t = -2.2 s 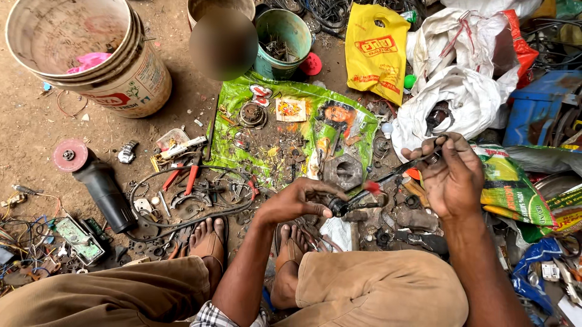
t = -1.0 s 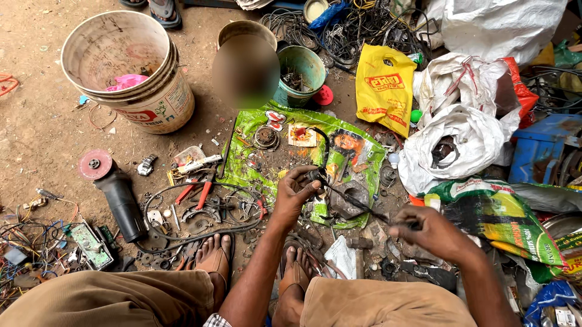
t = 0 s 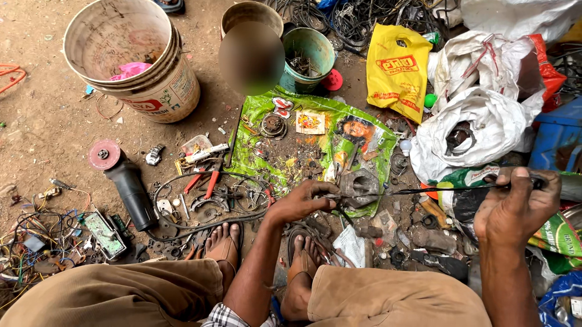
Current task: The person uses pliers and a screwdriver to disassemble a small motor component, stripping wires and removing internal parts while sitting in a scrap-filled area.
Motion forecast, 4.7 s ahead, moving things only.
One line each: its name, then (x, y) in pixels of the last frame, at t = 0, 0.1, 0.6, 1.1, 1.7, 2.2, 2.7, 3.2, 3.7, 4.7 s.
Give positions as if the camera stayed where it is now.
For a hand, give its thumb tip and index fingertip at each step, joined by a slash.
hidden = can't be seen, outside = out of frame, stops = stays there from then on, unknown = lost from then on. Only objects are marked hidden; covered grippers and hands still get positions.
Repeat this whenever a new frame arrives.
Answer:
round black motor component housing: (338, 202) (334, 205) (317, 174) (355, 195) (368, 205) (363, 204) (358, 198) (361, 205) (355, 205) (349, 199)
long black wire: (441, 189) (442, 189) (453, 190) hidden hidden hidden hidden hidden hidden hidden
short black wire with red connector: (348, 221) (352, 235) (336, 139) (379, 165) hidden hidden (386, 224) (385, 229) hidden hidden
small brass disc: hidden hidden hidden hidden (387, 205) (406, 202) (397, 204) (387, 210) (376, 219) (388, 229)
left hand: (334, 206)/(338, 194) (332, 201)/(338, 196) (310, 171)/(324, 162) (350, 197)/(358, 189) (377, 218)/(376, 200) (370, 213)/(381, 199) (364, 210)/(373, 197) (385, 213)/(382, 205) (372, 204)/(366, 215) (356, 196)/(361, 198)
right hand: (515, 173)/(521, 184) (517, 172)/(528, 180) (500, 191)/(492, 196) (421, 206)/(432, 175) (404, 222)/(399, 206) (419, 212)/(417, 199) (411, 211)/(401, 205) (387, 219)/(384, 214) (383, 233)/(382, 217) (389, 234)/(388, 224)

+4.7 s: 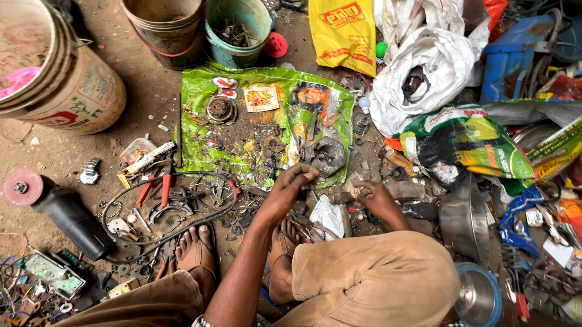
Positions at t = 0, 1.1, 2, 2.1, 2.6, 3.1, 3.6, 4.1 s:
round black motor component housing: (304, 179) (332, 187) (313, 187) (313, 187) (301, 184) hidden hidden hidden
small white plastic insert with metal contacts: hidden (333, 186) (317, 186) (317, 186) (341, 167) (347, 162) (326, 168) hidden
left hand: (310, 174)/(316, 174) (323, 165)/(344, 180) (304, 171)/(327, 177) (303, 171)/(326, 178) (276, 159)/(312, 169) (185, 149)/(197, 161) (289, 152)/(317, 160) (273, 152)/(296, 162)
right hand: (356, 196)/(354, 186) (500, 214)/(506, 203) (326, 198)/(324, 187) (325, 198)/(323, 186) (352, 170)/(346, 145) (351, 161)/(343, 161) (333, 176)/(325, 157) (336, 202)/(335, 194)

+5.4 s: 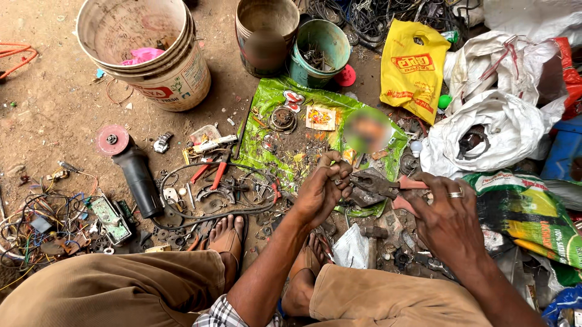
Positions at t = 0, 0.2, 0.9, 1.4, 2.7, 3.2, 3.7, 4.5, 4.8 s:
small white plastic insert with metal contacts: (337, 180) hidden hidden hidden (329, 190) (300, 175) (277, 164) (284, 164) (288, 158)
pliers with pink handles: (389, 189) (384, 189) (383, 195) (382, 196) (373, 206) (366, 244) (353, 241) stops
yellow and blue screwdriver: (281, 251) (281, 251) (281, 251) (281, 251) (281, 251) (281, 251) (281, 251) (307, 246) (317, 197)
left hand: (336, 169)/(338, 160) (339, 180)/(340, 165) (343, 174)/(351, 178) (345, 178)/(345, 175) (327, 178)/(331, 171) (271, 162)/(282, 158) (283, 160)/(283, 152) (276, 157)/(284, 160) (280, 144)/(292, 156)
right hand: (416, 213)/(407, 196) (419, 213)/(404, 195) (420, 214)/(407, 200) (418, 216)/(402, 197) (392, 227)/(398, 215) (359, 266)/(364, 264) (340, 275)/(343, 273) (271, 274)/(267, 266) (285, 230)/(286, 222)

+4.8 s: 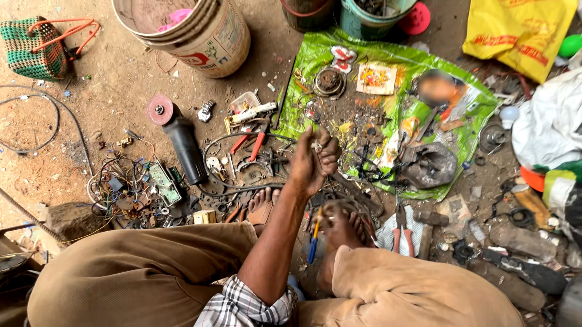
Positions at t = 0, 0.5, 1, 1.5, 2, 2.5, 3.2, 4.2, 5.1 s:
small white plastic insert with metal contacts: (317, 146) (321, 147) (319, 151) (318, 155) hidden hidden hidden hidden (334, 161)
yellow and blue screwdriver: (316, 234) (407, 185) (367, 178) (365, 181) (362, 192) (358, 198) (349, 193) (371, 183) (388, 196)
left hand: (309, 129)/(321, 144) (304, 130)/(326, 141) (296, 134)/(320, 145) (304, 136)/(325, 150) (298, 147)/(322, 159) (293, 149)/(320, 159) (304, 157)/(319, 150) (324, 147)/(344, 164) (314, 145)/(341, 161)
right hand: (317, 216)/(319, 208) (410, 204)/(403, 180) (415, 214)/(387, 176) (408, 215)/(391, 192) (381, 214)/(377, 199) (371, 214)/(367, 212) (364, 213)/(366, 198) (393, 204)/(395, 188) (379, 218)/(395, 217)

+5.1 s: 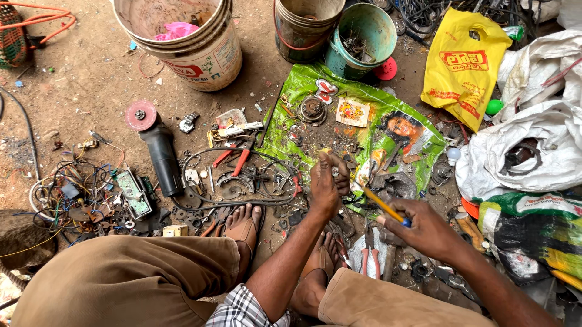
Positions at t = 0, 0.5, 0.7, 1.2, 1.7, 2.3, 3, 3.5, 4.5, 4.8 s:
small white plastic insert with metal contacts: (335, 171) (363, 190) (375, 198) (376, 194) hidden hidden hidden (362, 183) (386, 174) (395, 170)
pliers with pink handles: (369, 250) (369, 250) (369, 250) (369, 250) (369, 250) (369, 250) (369, 250) (369, 250) (400, 244) (462, 205)
yellow and blue screwdriver: (382, 204) (381, 192) (388, 182) (388, 180) (390, 179) (376, 202) (377, 232) (401, 191) (353, 244) (353, 244)
left hand: (319, 154)/(341, 172) (358, 175)/(381, 181) (364, 174)/(377, 193) (367, 179)/(376, 200) (372, 178)/(377, 204) (381, 202)/(382, 185) (387, 191)/(383, 216) (357, 168)/(363, 189) (388, 180)/(395, 167) (399, 181)/(400, 166)
right hand: (375, 225)/(386, 225) (378, 204)/(381, 193) (381, 203)/(381, 195) (379, 208)/(381, 197) (381, 208)/(384, 200) (385, 220)/(391, 199) (391, 231)/(398, 217) (400, 216)/(406, 204) (401, 252)/(404, 252) (460, 243)/(456, 221)

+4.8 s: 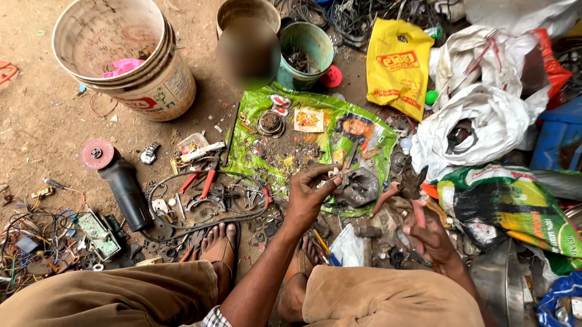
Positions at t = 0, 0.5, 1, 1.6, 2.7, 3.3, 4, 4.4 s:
small white plastic insert with metal contacts: (335, 172) (327, 176) (330, 181) (337, 186) (311, 174) (313, 174) (305, 174) (313, 179)
pliers with pink handles: (403, 195) (413, 161) (366, 166) (356, 168) (350, 193) (350, 197) (348, 203) (350, 195)
left hand: (338, 181)/(339, 168) (328, 184)/(333, 166) (334, 190)/(330, 172) (341, 197)/(334, 180) (315, 186)/(309, 170) (312, 181)/(318, 170) (299, 165)/(311, 172) (319, 177)/(322, 180)
right hand: (410, 231)/(404, 211) (425, 220)/(424, 217) (358, 192)/(359, 174) (344, 191)/(344, 178) (368, 213)/(370, 198) (362, 214)/(363, 207) (366, 215)/(369, 206) (367, 209)/(359, 197)

